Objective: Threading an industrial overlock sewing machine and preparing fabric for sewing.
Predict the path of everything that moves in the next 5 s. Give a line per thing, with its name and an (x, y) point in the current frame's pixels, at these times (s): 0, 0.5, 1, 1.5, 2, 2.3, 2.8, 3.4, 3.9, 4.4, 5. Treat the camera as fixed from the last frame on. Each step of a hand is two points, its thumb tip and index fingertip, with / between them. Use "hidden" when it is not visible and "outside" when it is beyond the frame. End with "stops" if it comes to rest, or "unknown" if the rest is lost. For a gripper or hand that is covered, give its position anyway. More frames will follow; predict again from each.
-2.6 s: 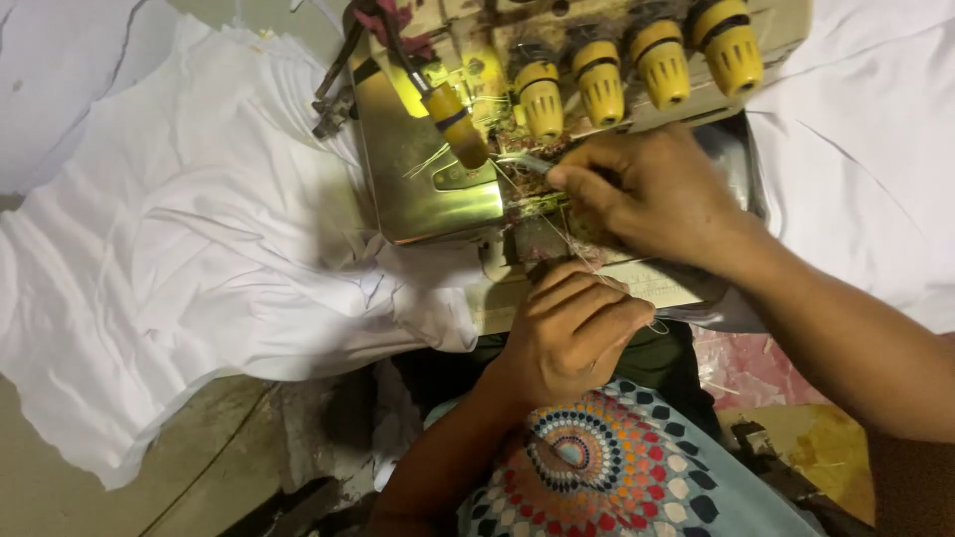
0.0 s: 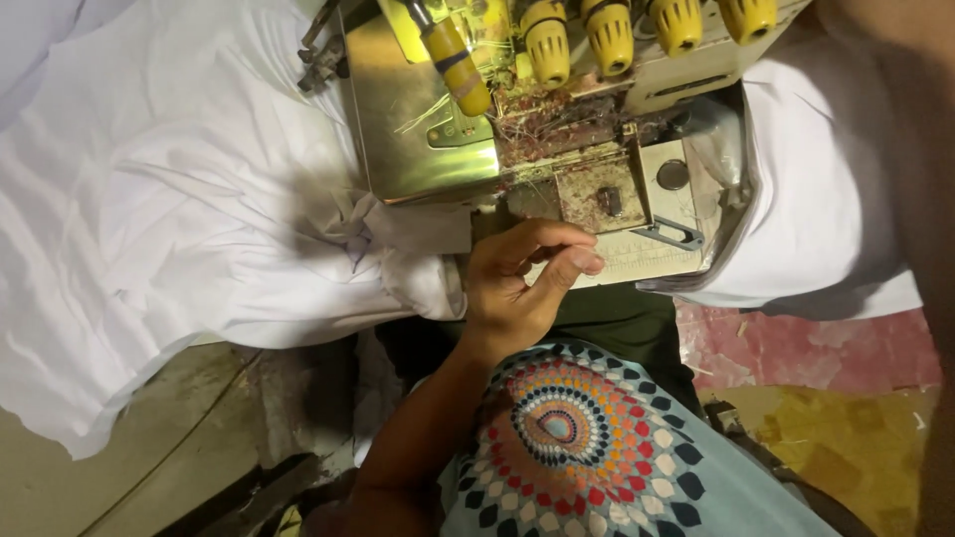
curved metal tweezers: hidden hidden hidden (563, 184) (577, 179) (565, 173) (632, 177) (640, 164) (610, 142) (561, 175) (564, 173)
white sewing thread: (594, 239) (598, 241) (584, 232) (541, 179) (502, 202) (507, 221) (532, 208) (550, 199) (536, 185) (526, 155) (530, 150)
left hand: (583, 248)/(596, 242) (580, 246)/(586, 236) (561, 227)/(568, 221) (513, 189)/(534, 184) (506, 242)/(526, 232) (518, 256)/(531, 243) (500, 245)/(461, 191) (535, 208)/(551, 218) (523, 196)/(550, 195) (514, 169)/(535, 164) (522, 167)/(545, 166)

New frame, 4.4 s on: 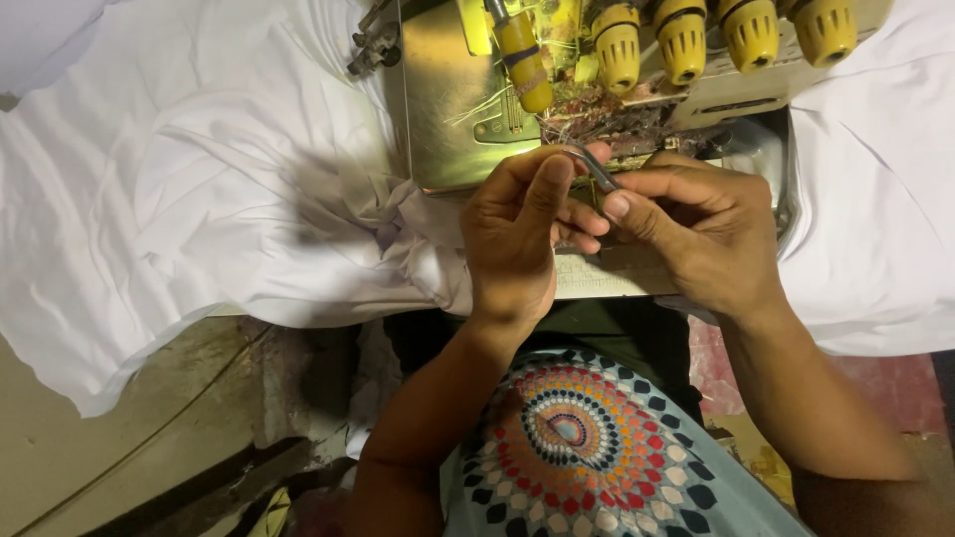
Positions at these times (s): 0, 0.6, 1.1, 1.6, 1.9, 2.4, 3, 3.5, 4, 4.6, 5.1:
curved metal tweezers: (600, 175) (603, 173) (607, 128) (585, 130) (587, 128) (580, 118) (581, 109) (678, 172) hidden hidden hidden
white sewing thread: (569, 151) (573, 146) (567, 130) (570, 128) (573, 128) (570, 123) (571, 125) (606, 128) (773, 141) (584, 148) (582, 139)
small yellow machine lamp: (524, 64) (524, 64) (524, 64) (541, 11) (562, 18) (563, 16) (567, 18) (570, 20) (541, 45) (510, 72) (510, 72)
left hand: (557, 162)/(576, 160) (566, 161)/(586, 163) (515, 34)/(534, 34) (515, 59)/(523, 78) (514, 72)/(539, 87) (527, 40)/(528, 79) (546, 28)/(533, 84) (552, 42)/(540, 87) (545, 60)/(541, 80) (516, 199)/(517, 215) (481, 222)/(493, 222)
right hand: (609, 203)/(609, 186) (612, 194)/(610, 192) (632, 143)/(630, 147) (610, 142)/(608, 149) (617, 139)/(632, 157) (617, 133)/(631, 144) (610, 126)/(646, 151) (688, 196)/(691, 200) (858, 221)/(847, 226) (607, 175)/(621, 167) (602, 163)/(614, 159)

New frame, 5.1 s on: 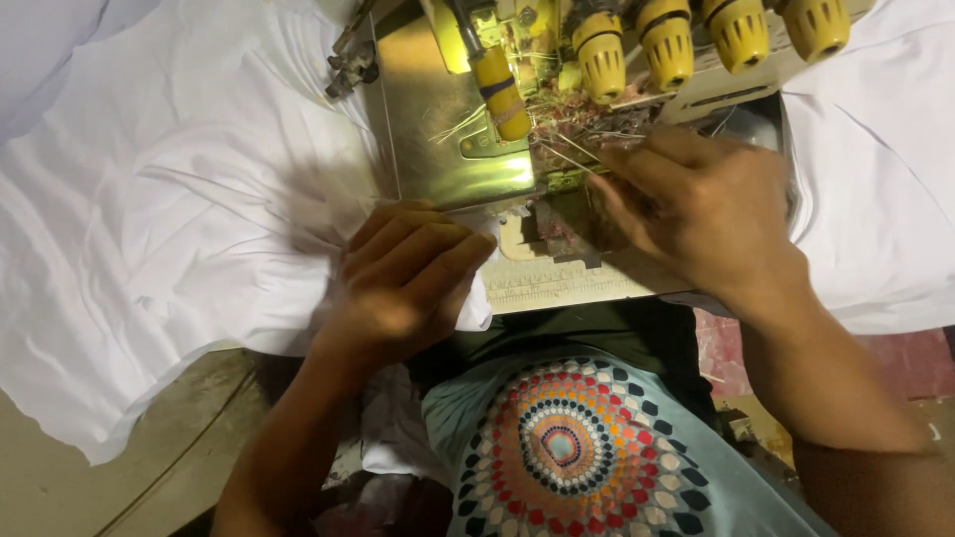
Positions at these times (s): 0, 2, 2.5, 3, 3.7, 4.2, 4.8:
curved metal tweezers: hidden hidden hidden hidden (707, 206) (690, 247) (670, 182)
white sewing thread: (571, 151) (556, 157) (558, 158) (571, 149) (593, 242) (596, 238) (570, 202)
left hand: (476, 250)/(488, 248) (633, 228)/(644, 211) (635, 232)/(642, 220) (688, 241)/(685, 227) (532, 318)/(541, 313) (615, 261)/(603, 203) (541, 208)/(559, 199)

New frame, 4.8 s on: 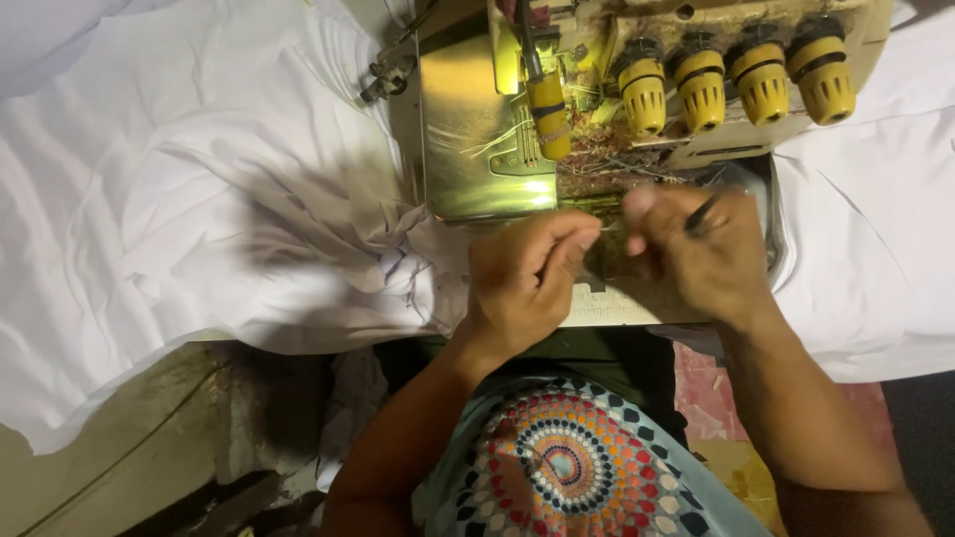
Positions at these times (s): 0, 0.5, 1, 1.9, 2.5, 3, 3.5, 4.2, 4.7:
curved metal tweezers: (698, 216) (665, 231) (661, 229) (589, 216) (580, 210) (582, 208) (591, 190) (601, 177) (599, 168)
white sewing thread: (607, 224) (592, 221) (586, 218) (559, 172) (559, 180) (561, 180) (563, 165) (566, 190) (548, 214)
small yellow machine lamp: (549, 115) (549, 115) (549, 115) (549, 115) (549, 115) (549, 115) (549, 115) (539, 134) (538, 128)
left hand: (584, 226)/(602, 219) (583, 222)/(586, 218) (576, 225)/(581, 225) (538, 181)/(547, 177) (552, 188)/(559, 184) (556, 190)/(565, 188) (547, 195)/(544, 157) (580, 132)/(578, 138) (558, 121)/(578, 124)
right hand: (639, 198)/(634, 243) (597, 206)/(602, 215) (593, 207)/(597, 214) (595, 234)/(580, 220) (581, 222)/(569, 222) (581, 223)/(570, 225) (602, 199)/(586, 209) (611, 185)/(627, 223) (610, 175)/(612, 201)

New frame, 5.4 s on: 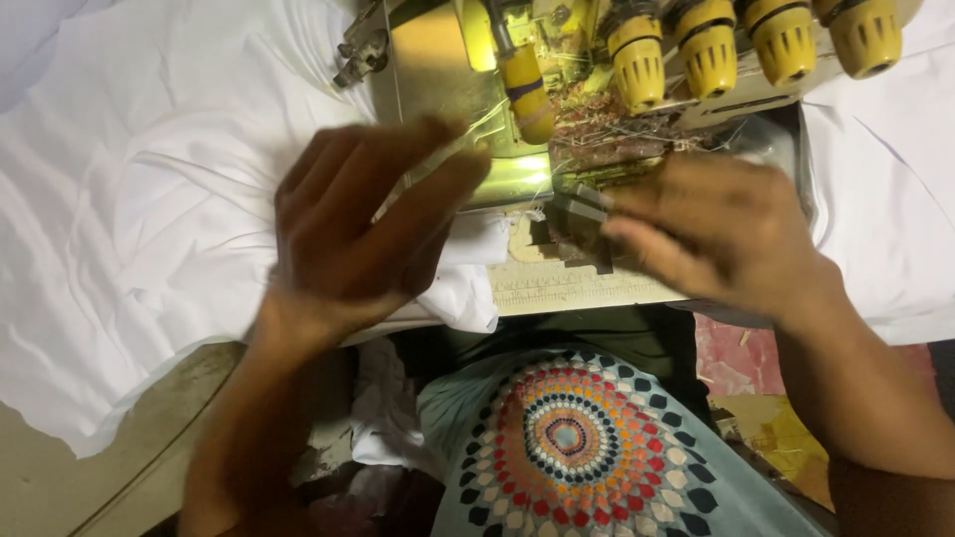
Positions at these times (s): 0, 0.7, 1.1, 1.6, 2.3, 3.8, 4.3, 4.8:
curved metal tweezers: (591, 204) (597, 159) (595, 176) (624, 204) (669, 248) (646, 178) (575, 183) (611, 145)
white sewing thread: (542, 197) (551, 163) (554, 190) (519, 279) hidden (562, 204) (548, 153) (564, 151)
left hand: (464, 167)/(478, 162) (479, 174)/(483, 177) (546, 208)/(531, 225) (481, 314)/(488, 323) (611, 269)/(638, 181) (523, 188)/(540, 190) (531, 174)/(542, 164) (459, 201)/(471, 189)
right hand: (616, 228)/(611, 212) (610, 175)/(603, 175) (615, 195)/(608, 184) outside (599, 251)/(588, 243) (648, 213)/(624, 190) (583, 206)/(575, 194) (626, 162)/(623, 162)

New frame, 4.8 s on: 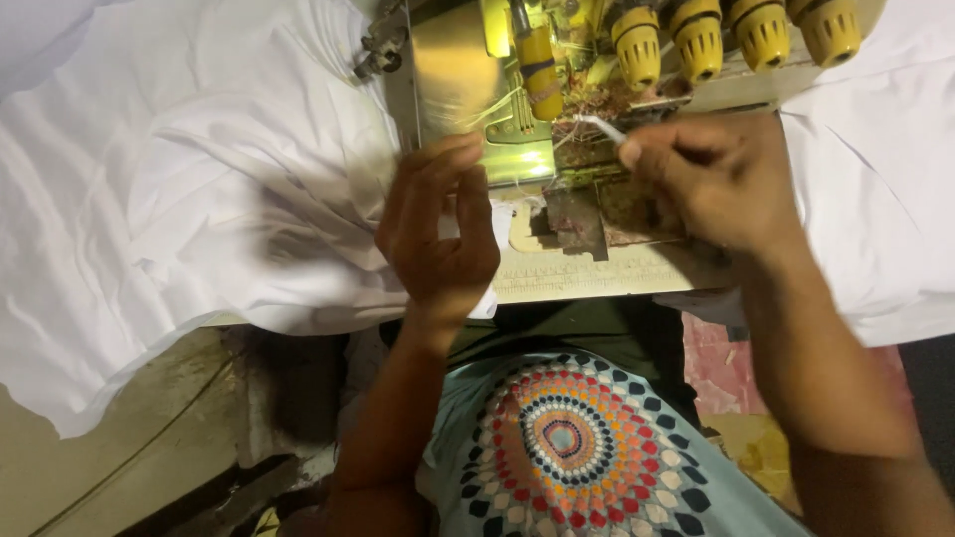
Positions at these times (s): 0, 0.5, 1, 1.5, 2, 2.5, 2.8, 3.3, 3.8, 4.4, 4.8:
curved metal tweezers: (612, 133) (594, 120) stops
left hand: (477, 163)/(488, 153) (504, 170)/(513, 164) stops
right hand: (625, 148)/(622, 149) (607, 126)/(606, 129) (602, 124)/(604, 125) (601, 124)/(603, 138) (598, 124)/(606, 145) (600, 122)/(608, 149) (598, 125)/(605, 146) (598, 120)/(610, 155) (606, 121)/(610, 150) (603, 117)/(607, 145) (598, 124)/(599, 153)

